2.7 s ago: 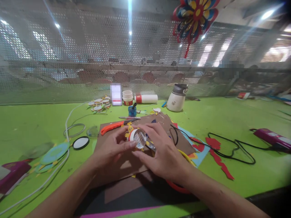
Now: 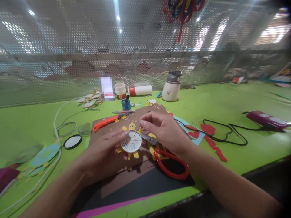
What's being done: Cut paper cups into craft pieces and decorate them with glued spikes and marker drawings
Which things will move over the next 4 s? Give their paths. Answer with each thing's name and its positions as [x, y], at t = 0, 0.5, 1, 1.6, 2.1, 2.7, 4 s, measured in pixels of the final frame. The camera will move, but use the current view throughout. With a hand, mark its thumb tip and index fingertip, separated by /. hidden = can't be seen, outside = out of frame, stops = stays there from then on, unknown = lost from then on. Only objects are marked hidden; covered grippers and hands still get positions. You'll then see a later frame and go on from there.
paper cup turtle with yellow limbs: [131, 141] [129, 138] [130, 138] [129, 131] [130, 127] stops
left hand: [133, 132]/[143, 129] [130, 129]/[137, 127] [130, 127]/[138, 130] [122, 125]/[132, 123] [120, 128]/[130, 121] [124, 131]/[130, 115] [127, 138]/[128, 118]
right hand: [139, 123]/[139, 126] [137, 135]/[132, 128] [130, 146]/[128, 130] [133, 140]/[127, 122] [135, 136]/[130, 116] [135, 129]/[133, 112] [134, 133]/[131, 117]

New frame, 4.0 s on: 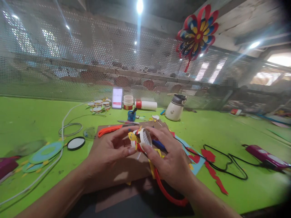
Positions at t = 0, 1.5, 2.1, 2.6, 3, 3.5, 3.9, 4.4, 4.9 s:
paper cup turtle with yellow limbs: [140, 139] [143, 142] [143, 142] [141, 143] [141, 144] [136, 140] [137, 142] stops
left hand: [137, 148]/[140, 130] [141, 153]/[144, 128] [139, 153]/[143, 130] [142, 148]/[147, 133] [144, 152]/[146, 132] [138, 140]/[143, 132] [138, 141]/[146, 134] [140, 143]/[148, 137] [139, 145]/[147, 134]
right hand: [144, 144]/[143, 130] [149, 147]/[144, 130] [144, 147]/[143, 129] [143, 146]/[142, 136] [141, 141]/[142, 139] [142, 146]/[141, 130] [140, 147]/[137, 133] [141, 149]/[137, 135] [139, 150]/[137, 135]

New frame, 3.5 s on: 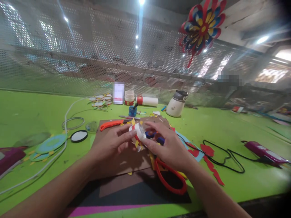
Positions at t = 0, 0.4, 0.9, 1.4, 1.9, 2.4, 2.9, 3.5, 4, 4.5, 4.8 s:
paper cup turtle with yellow limbs: [137, 133] [138, 135] [138, 137] [138, 137] [138, 139] [139, 139] [138, 139] [139, 139] [139, 141] [140, 141] [138, 138]
left hand: [139, 132]/[144, 126] [139, 133]/[147, 127] [141, 135]/[148, 130] [140, 137]/[147, 127] [141, 139]/[148, 131] [141, 138]/[147, 135] [138, 133]/[145, 133] [136, 134]/[144, 135] [137, 136]/[142, 142] [138, 136]/[143, 142] [135, 131]/[145, 132]
right hand: [142, 138]/[142, 124] [141, 139]/[138, 127] [142, 141]/[138, 129] [140, 142]/[138, 128] [140, 142]/[137, 129] [139, 144]/[137, 131] [140, 140]/[137, 131] [137, 143]/[136, 133] [138, 145]/[137, 132] stops

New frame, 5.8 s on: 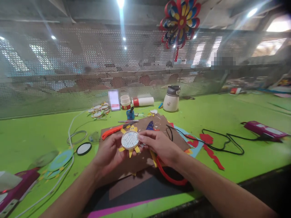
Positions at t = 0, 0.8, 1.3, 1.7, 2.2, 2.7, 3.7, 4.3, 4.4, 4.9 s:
paper cup turtle with yellow limbs: [130, 140] [134, 139] [136, 139] [134, 139] [133, 137] [133, 137] [135, 135] [137, 137] stops
left hand: [128, 135]/[137, 133] [136, 140]/[141, 139] [135, 138]/[141, 138] [138, 140]/[142, 140] [138, 139]/[140, 136] [138, 139]/[140, 138] [134, 136]/[139, 134] [134, 136]/[141, 140] [134, 137]/[140, 141] [131, 134]/[140, 138]
right hand: [135, 137]/[134, 142] [137, 134]/[138, 132] [139, 133]/[138, 133] [138, 134]/[138, 132] [138, 135]/[138, 131] [137, 136]/[137, 131] [138, 136]/[137, 130] [137, 139]/[137, 133] stops

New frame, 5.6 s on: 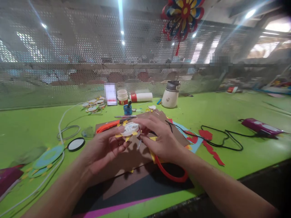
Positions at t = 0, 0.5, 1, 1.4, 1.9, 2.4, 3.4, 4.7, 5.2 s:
paper cup turtle with yellow limbs: [130, 130] [134, 131] [133, 134] [131, 127] [136, 132] [136, 152] [131, 142] stops
left hand: [126, 132]/[129, 125] [127, 133]/[128, 119] [127, 139]/[134, 130] [126, 136]/[134, 126] [135, 147]/[146, 137] [140, 148]/[141, 135] [133, 140]/[132, 136] [133, 141]/[131, 136] [132, 144]/[129, 135]
right hand: [141, 135]/[131, 124] [137, 135]/[135, 131] [138, 140]/[135, 127] [139, 131]/[136, 119] [139, 128]/[138, 127] [135, 140]/[131, 140] [142, 143]/[133, 129] [141, 145]/[131, 132] [142, 148]/[131, 136]

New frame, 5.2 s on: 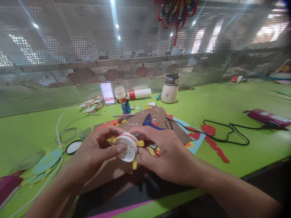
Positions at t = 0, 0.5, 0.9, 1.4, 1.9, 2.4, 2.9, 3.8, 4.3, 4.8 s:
left hand: [127, 147]/[124, 137] [128, 146]/[125, 137] [128, 146]/[124, 138] [127, 147]/[125, 140] [128, 146]/[126, 138] [129, 149]/[126, 140] [130, 151]/[127, 141] [133, 151]/[129, 141] [134, 147]/[127, 139] [130, 145]/[124, 137]
right hand: [138, 152]/[126, 139] [138, 150]/[124, 140] [138, 148]/[123, 138] [138, 149]/[127, 144] [138, 149]/[126, 141] [139, 151]/[128, 143] [143, 149]/[130, 143] [143, 147]/[132, 147] [142, 145]/[127, 138] [136, 145]/[127, 130]

